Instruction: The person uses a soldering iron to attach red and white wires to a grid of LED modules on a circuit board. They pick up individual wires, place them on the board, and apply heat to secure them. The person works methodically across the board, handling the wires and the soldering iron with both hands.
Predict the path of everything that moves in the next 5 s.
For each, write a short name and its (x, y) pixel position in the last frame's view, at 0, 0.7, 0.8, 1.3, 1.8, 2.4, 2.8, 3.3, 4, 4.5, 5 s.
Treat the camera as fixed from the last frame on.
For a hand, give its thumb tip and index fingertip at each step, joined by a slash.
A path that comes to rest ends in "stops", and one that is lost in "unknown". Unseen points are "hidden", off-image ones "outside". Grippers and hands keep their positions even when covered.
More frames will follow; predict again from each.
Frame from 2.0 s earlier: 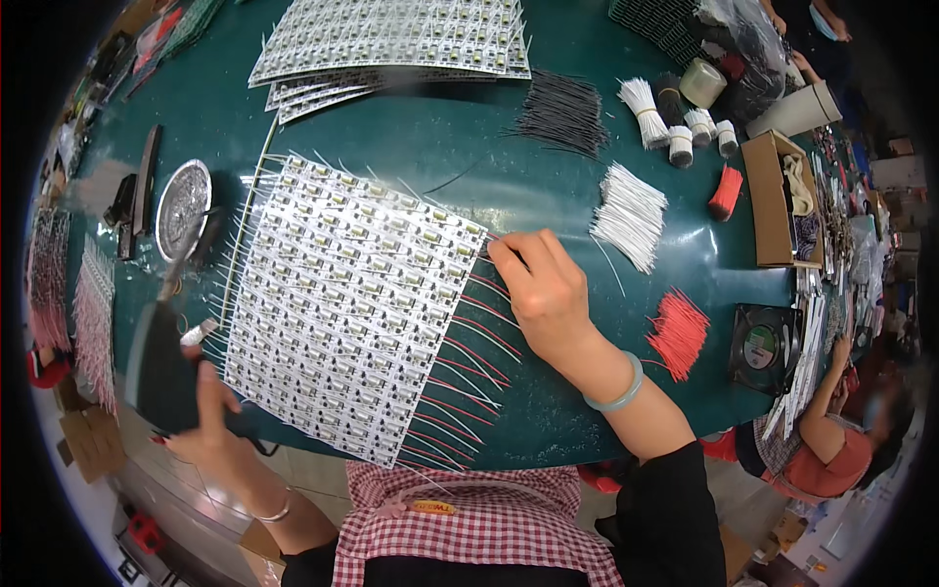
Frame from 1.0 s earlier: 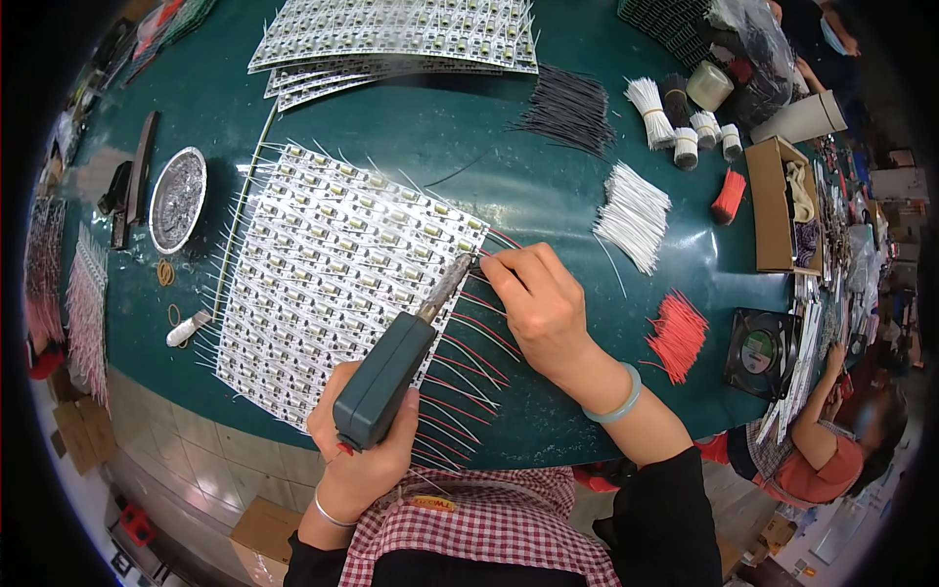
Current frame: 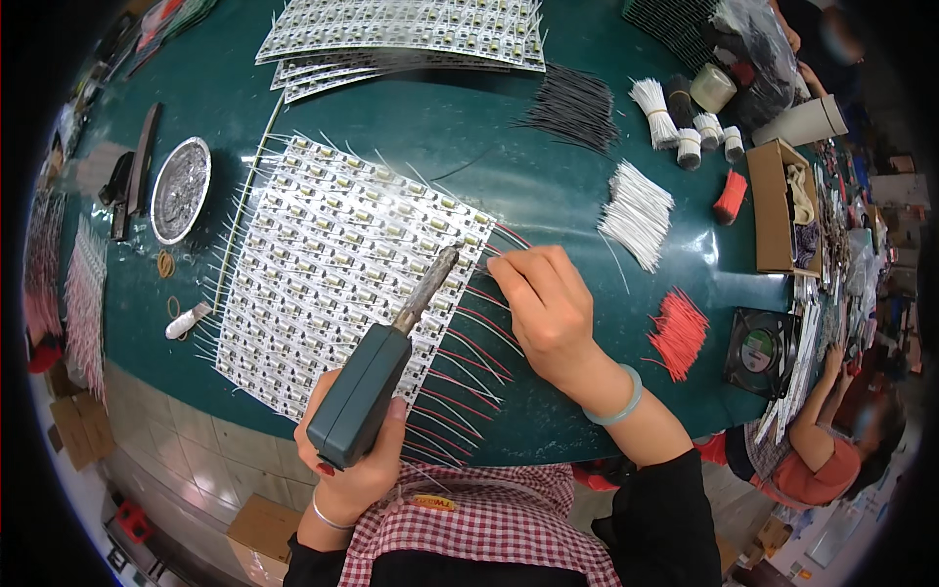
dark green soldering gun: (377, 365) (389, 375) (389, 375) (395, 372) (335, 368) (351, 388) (379, 396) (385, 394) (375, 405) (366, 410) (373, 414)
left hand: (394, 405)/(380, 377) (401, 410)/(392, 391) (402, 409)/(392, 391) (405, 407)/(396, 393) (368, 423)/(330, 358) (378, 436)/(351, 394) (398, 434)/(386, 416) (398, 435)/(388, 415) (394, 440)/(384, 421) (387, 445)/(376, 425) (390, 448)/(380, 429)
right hand: (507, 287)/(498, 259) (504, 297)/(486, 271) (501, 299)/(486, 271) (499, 300)/(488, 272) (500, 301)/(489, 273) (496, 320)/(480, 299) (490, 319)/(479, 296) (490, 319)/(479, 295) (489, 319)/(478, 297) (495, 339)/(476, 318) (488, 333)/(470, 314)

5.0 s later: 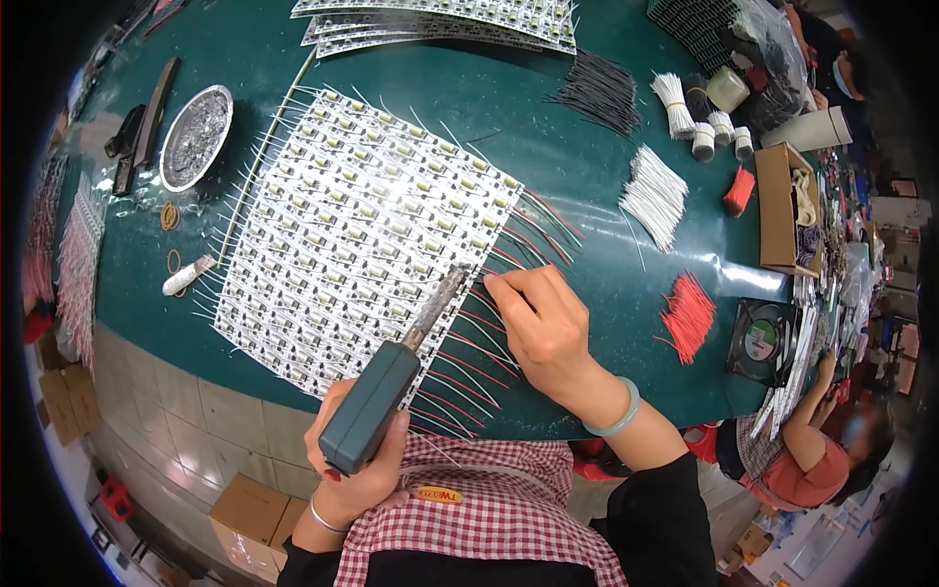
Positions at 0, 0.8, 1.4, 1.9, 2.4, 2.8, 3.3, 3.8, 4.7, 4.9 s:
dark green soldering gun: (381, 382) (394, 385) (379, 391) (380, 401) (386, 399) (371, 409) (367, 413) (377, 417) (368, 424) (363, 429)
left hand: (398, 419)/(389, 398) (404, 420)/(395, 403) (396, 432)/(385, 409) (394, 438)/(383, 416) (396, 433)/(389, 413) (388, 442)/(379, 424) (388, 446)/(376, 426) (390, 447)/(380, 425) (385, 455)/(375, 435) (382, 459)/(371, 439)
right hand: (507, 301)/(493, 278) (500, 310)/(493, 283) (505, 305)/(493, 281) (491, 327)/(480, 303) (491, 328)/(482, 302) (492, 325)/(482, 302) (494, 335)/(479, 318) (481, 344)/(471, 321) (484, 339)/(474, 322) (482, 349)/(470, 335)

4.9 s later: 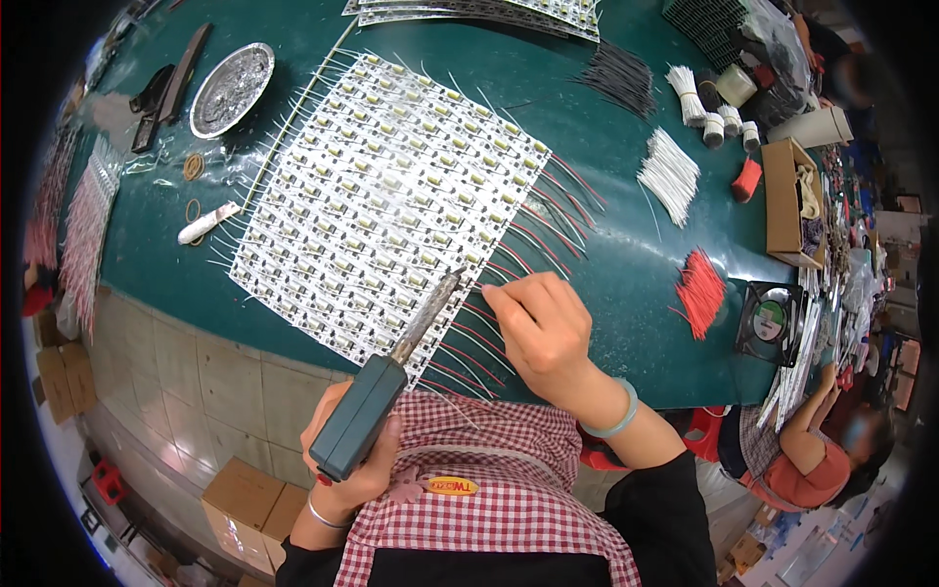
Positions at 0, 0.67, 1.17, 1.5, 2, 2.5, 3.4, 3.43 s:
dark green soldering gun: (373, 393) (388, 391) (375, 399) (380, 394) (385, 388) (88, 317) (370, 385) (373, 385)
left hand: (390, 426)/(380, 404) (397, 420)/(388, 401) (388, 432)/(380, 413) (392, 429)/(383, 407) (391, 417)/(380, 400) (138, 304)/(115, 288) (388, 421)/(377, 399) (390, 420)/(380, 399)

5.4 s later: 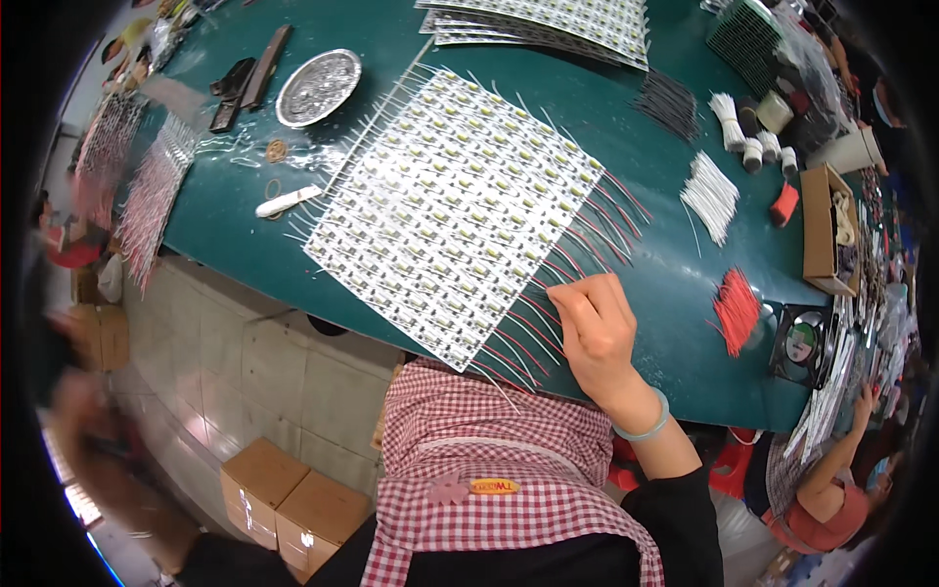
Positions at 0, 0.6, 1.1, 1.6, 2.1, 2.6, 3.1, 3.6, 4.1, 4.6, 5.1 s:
dark green soldering gun: hidden (419, 376) (429, 374) (415, 381) (405, 393) (415, 395) (416, 395) (398, 394) (393, 385) (389, 394) (401, 407)
right hand: (573, 301)/(567, 292) (545, 321)/(540, 311) (546, 320)/(540, 310) (545, 320)/(541, 311) (543, 329)/(540, 321) (531, 329)/(529, 321) (529, 328)/(529, 320) (530, 330)/(530, 324) (625, 227)/(628, 227) (622, 235)/(625, 229) (514, 341)/(518, 339)

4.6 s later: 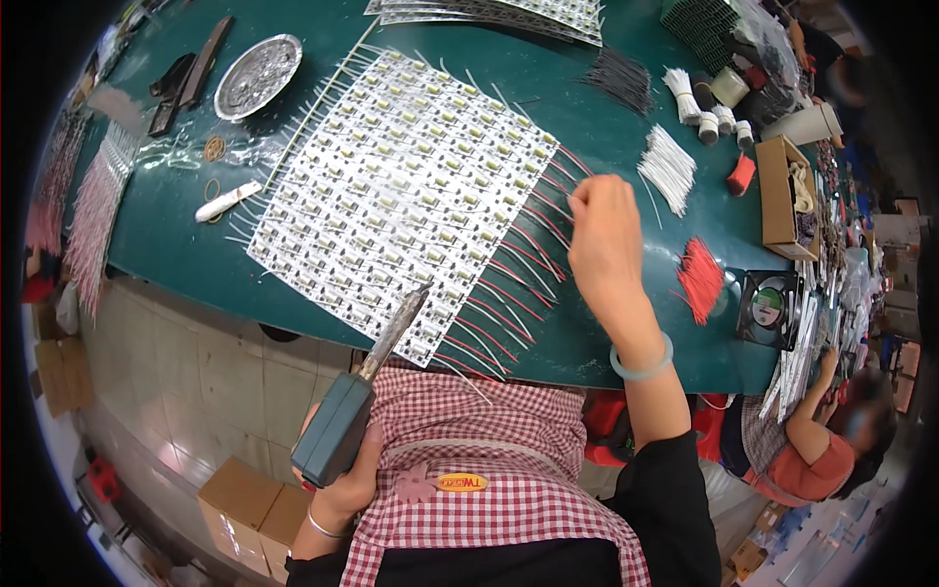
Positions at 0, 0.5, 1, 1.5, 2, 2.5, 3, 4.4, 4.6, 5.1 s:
dark green soldering gun: (345, 408) (361, 420) (374, 417) (364, 421) (373, 419) (362, 424) (334, 401) (298, 365) (289, 386) (286, 405)
left hand: (372, 430)/(357, 409) (381, 445)/(368, 428) (387, 440)/(378, 427) (379, 446)/(370, 432) (382, 440)/(375, 426) (377, 446)/(368, 433) (368, 434)/(336, 396) (301, 401)/(321, 378) (283, 412)/(306, 390) (282, 429)/(303, 411)
right hand: (567, 207)/(571, 200) (466, 333)/(471, 330) (466, 330)/(472, 330) (467, 329)/(472, 328) (468, 331)/(474, 329) (469, 331)/(475, 330) (470, 332)/(475, 332) (620, 109)/(623, 105) (628, 102)/(630, 98) (525, 235)/(524, 226)

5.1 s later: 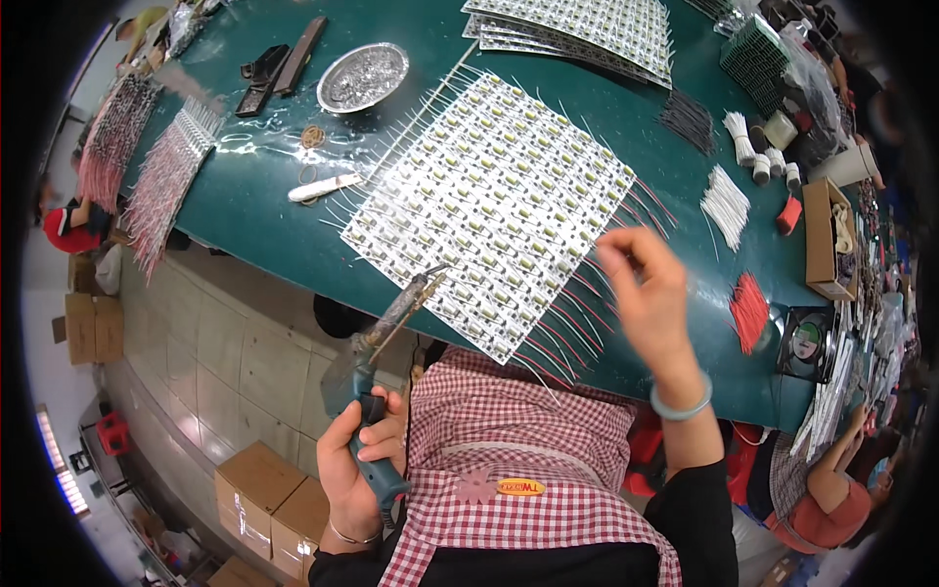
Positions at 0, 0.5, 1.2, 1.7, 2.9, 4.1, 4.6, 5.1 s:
dark green soldering gun: (357, 382) (397, 428) (431, 415) (429, 416) (418, 430) (346, 406) (414, 430) (414, 430)
thin black wire: (602, 242) (530, 351) (534, 349) (534, 349) (524, 362) stops
left hand: (348, 404)/(374, 390) (419, 460)/(405, 434) (435, 446)/(430, 431) (435, 445)/(431, 433) (423, 460)/(419, 443) (389, 443)/(373, 412) (421, 459)/(416, 442) (419, 455)/(414, 439)
right hand: (606, 250)/(606, 243) (528, 354)/(535, 353) (530, 354)/(541, 350) (531, 352)/(541, 350) (518, 363)/(525, 363) stops

